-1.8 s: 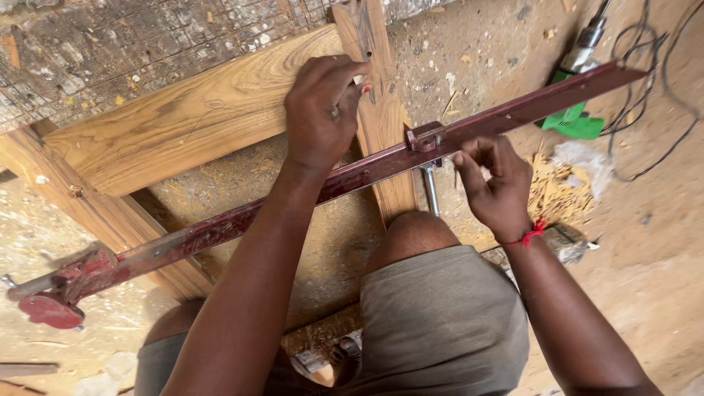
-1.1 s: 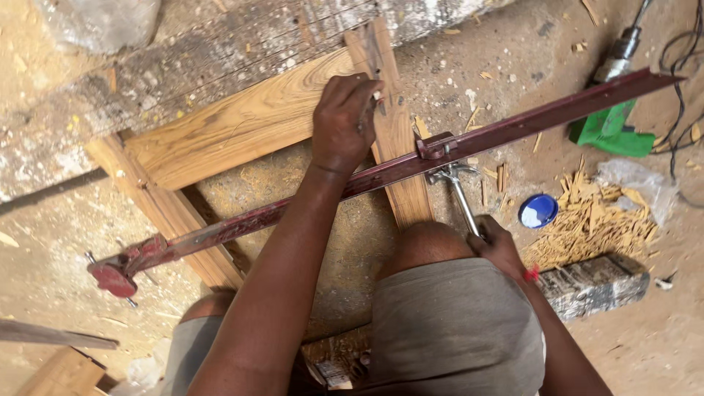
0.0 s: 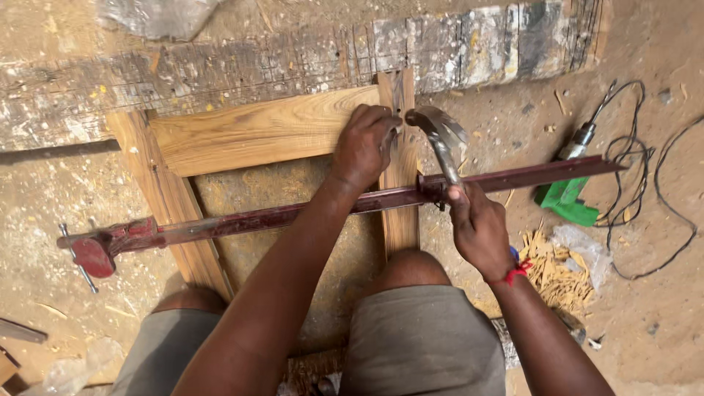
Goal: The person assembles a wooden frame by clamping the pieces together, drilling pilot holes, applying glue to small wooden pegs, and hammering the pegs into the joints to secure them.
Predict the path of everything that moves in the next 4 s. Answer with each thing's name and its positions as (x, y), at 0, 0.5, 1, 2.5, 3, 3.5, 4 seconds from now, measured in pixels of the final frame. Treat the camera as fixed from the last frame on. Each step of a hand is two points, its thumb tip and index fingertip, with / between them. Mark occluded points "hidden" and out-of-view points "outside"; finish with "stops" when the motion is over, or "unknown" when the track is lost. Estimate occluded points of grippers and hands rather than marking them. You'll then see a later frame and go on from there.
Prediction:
steel claw hammer: (445, 160) (533, 184) (436, 160) (530, 113) (574, 229) (457, 137) (379, 139)
small wooden peg: (396, 123) (386, 139) stops
left hand: (394, 130)/(400, 117) (343, 109)/(328, 87) (336, 94)/(320, 75) (337, 95)/(321, 74) (333, 90)/(318, 70) (329, 98)/(316, 78) (319, 102)/(312, 78)
right hand: (455, 189)/(453, 194) (503, 174)/(501, 168) (469, 169)/(481, 159) (526, 167)/(507, 175) (537, 196)/(507, 188) (485, 155)/(496, 164) (349, 174)/(360, 186)

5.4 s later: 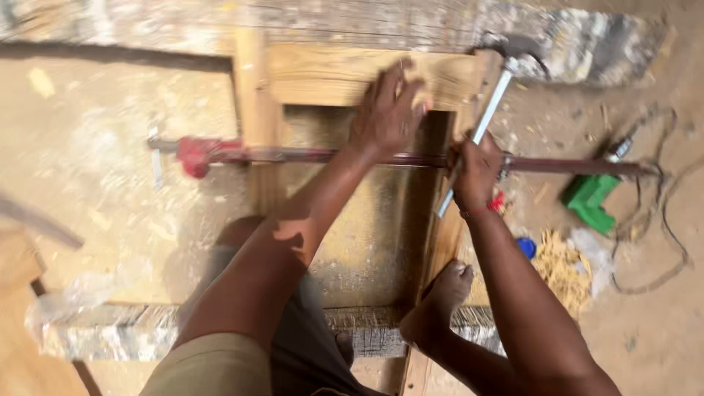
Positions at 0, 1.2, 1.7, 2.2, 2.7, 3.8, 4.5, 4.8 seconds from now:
steel claw hammer: (489, 110) (360, 230) stops
long red bar clamp: (391, 160) (410, 157) (397, 164) (410, 163) (406, 156) (405, 159) (388, 159) (390, 155)
small wooden peg: hidden (478, 276) (478, 276) (466, 280) (518, 264) (512, 262) (616, 181) (539, 101)
left hand: (420, 108)/(416, 88) (377, 141)/(360, 144) (368, 148)/(354, 150) (379, 144)/(362, 148) (372, 141)/(354, 149) (378, 141)/(362, 149) (372, 144)/(353, 148) (375, 142)/(354, 143)
right hand: (459, 139)/(455, 149) (504, 234)/(505, 238) (475, 227)/(486, 225) (465, 284)/(466, 284) (505, 273)/(510, 274) (505, 270)/(509, 267) (617, 193)/(612, 184) (549, 105)/(545, 99)

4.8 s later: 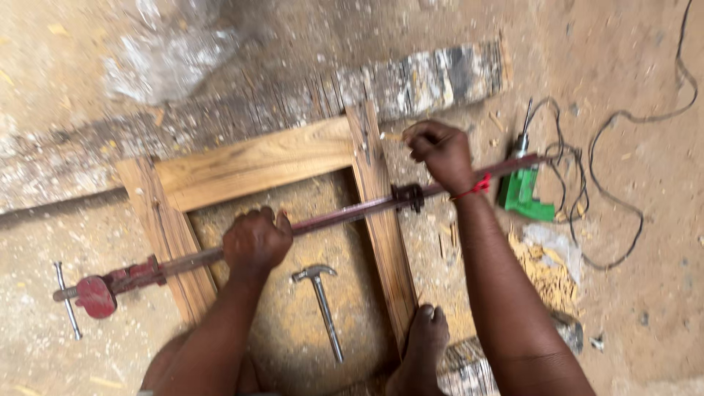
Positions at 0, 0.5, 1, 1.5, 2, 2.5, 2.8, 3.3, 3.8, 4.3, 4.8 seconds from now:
steel claw hammer: (323, 306) (323, 306) (323, 306) (323, 306) (327, 309) (373, 265) (424, 166) (410, 137) (448, 132) (479, 166) (409, 142)
long red bar clamp: (313, 223) (312, 226) (311, 226) (304, 223) (324, 223) (335, 211) (320, 218) stops
small wooden peg: (393, 136) (377, 138) (369, 138) stops
right hand: (411, 137)/(406, 134) (389, 137)/(389, 133) (381, 140)/(373, 135) (368, 218)/(363, 213) (324, 309)/(330, 304) (388, 279)/(380, 269) (433, 194)/(434, 185) (425, 152)/(435, 163) (455, 155)/(443, 156) (431, 138)/(435, 140) (425, 152)/(436, 148)

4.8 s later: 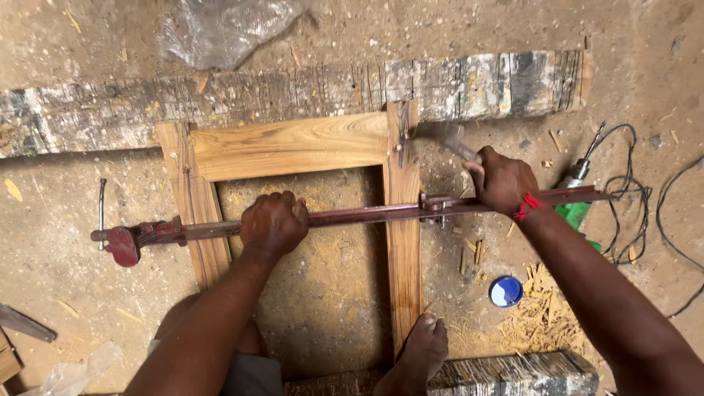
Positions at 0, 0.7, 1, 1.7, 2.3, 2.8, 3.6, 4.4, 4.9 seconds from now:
steel claw hammer: (453, 146) (445, 167) (586, 230) (580, 162) (456, 271) (444, 286) hidden hidden (433, 280)
long red bar clamp: (341, 217) (340, 224) (341, 225) (336, 229) (336, 232) (321, 225) (265, 233) (317, 223) (321, 220)
left hand: (304, 203)/(291, 205) (303, 209)/(293, 214) (305, 214)/(293, 221) (300, 215)/(287, 217) (301, 215)/(292, 208) (69, 218)/(70, 227) (86, 259)/(85, 241) (97, 261)/(96, 258) unknown
right hand: (469, 163)/(483, 160) (464, 179)/(471, 173) (481, 183)/(488, 182) (525, 187)/(510, 193) (468, 294)/(484, 290) (436, 303)/(448, 314) (251, 263)/(252, 220) (271, 230)/(274, 223) (258, 237)/(268, 236)

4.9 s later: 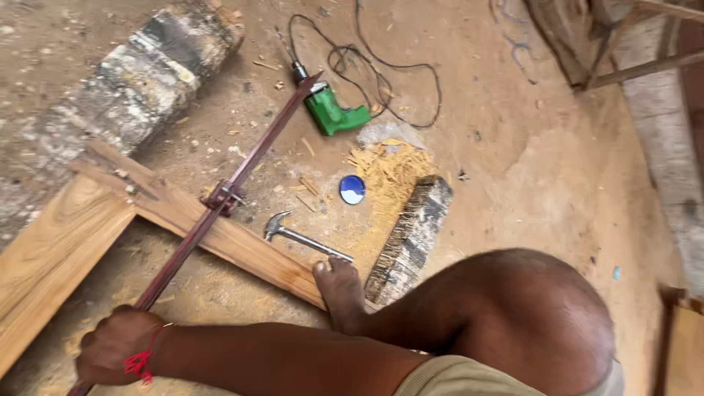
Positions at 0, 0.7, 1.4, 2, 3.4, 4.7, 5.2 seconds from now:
long red bar clamp: (160, 286) (173, 252) (143, 292) (123, 308) (160, 283) (162, 273) (168, 263)
right hand: (100, 366)/(114, 354) (131, 306)/(124, 299) (118, 332)/(114, 321) (119, 330)/(113, 318) (122, 326)/(122, 314) (125, 328)/(116, 320) (119, 331)/(105, 318)

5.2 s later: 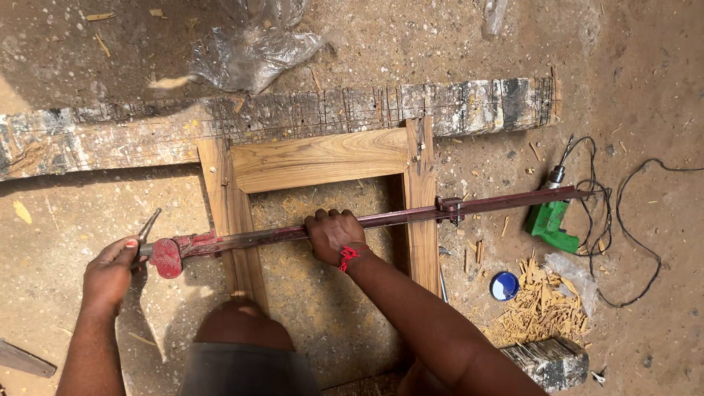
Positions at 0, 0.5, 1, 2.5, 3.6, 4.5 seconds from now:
long red bar clamp: (357, 222) (337, 224) (340, 220) (348, 213) (348, 213) (358, 211)
left hand: (132, 243)/(136, 240) (267, 205)/(269, 201) (302, 198)/(288, 203) (304, 197)/(291, 201) (305, 196)/(290, 201) (310, 194)/(295, 198)
right hand: (314, 239)/(313, 225) (411, 189)/(414, 154) (403, 190)/(412, 166) (394, 188)/(402, 164) (415, 183)/(419, 159) (415, 179)/(422, 157)

